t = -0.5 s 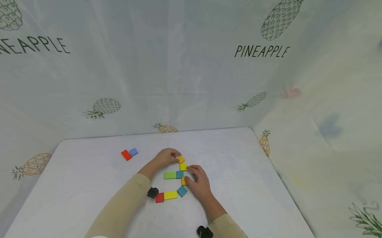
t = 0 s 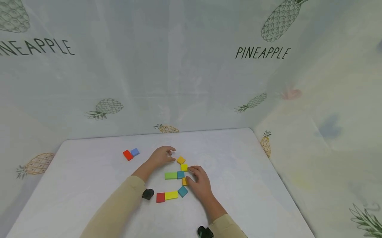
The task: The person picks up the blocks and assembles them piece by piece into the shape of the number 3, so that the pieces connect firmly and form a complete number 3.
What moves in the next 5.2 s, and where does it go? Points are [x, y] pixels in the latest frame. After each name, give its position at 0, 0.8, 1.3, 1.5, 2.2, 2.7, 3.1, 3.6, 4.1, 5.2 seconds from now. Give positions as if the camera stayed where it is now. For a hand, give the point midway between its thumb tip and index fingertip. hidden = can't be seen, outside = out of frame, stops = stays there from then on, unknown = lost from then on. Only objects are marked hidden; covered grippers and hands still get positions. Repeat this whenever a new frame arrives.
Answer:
red-orange rectangular block: [128, 155] [128, 155] [129, 155] [128, 155] [129, 159] [133, 160] [144, 160] [157, 160] [167, 159] [172, 159]
left hand: [175, 157] [144, 154] [133, 156] [130, 159] [128, 162] [132, 163] [144, 164] [158, 162] [168, 162] [173, 162]

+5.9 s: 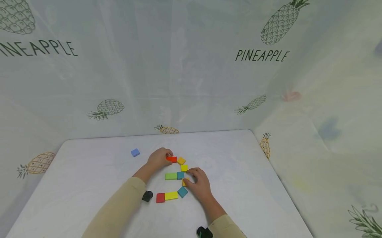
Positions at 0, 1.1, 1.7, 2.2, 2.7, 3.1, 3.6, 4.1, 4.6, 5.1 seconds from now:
light blue square block: [135, 153] [135, 153] [135, 152] [140, 153] [151, 154] [157, 157] [162, 159] stops
left hand: [172, 162] [137, 154] [136, 154] [141, 154] [153, 157] [160, 160] [164, 161] [165, 162] [164, 162] [160, 162]

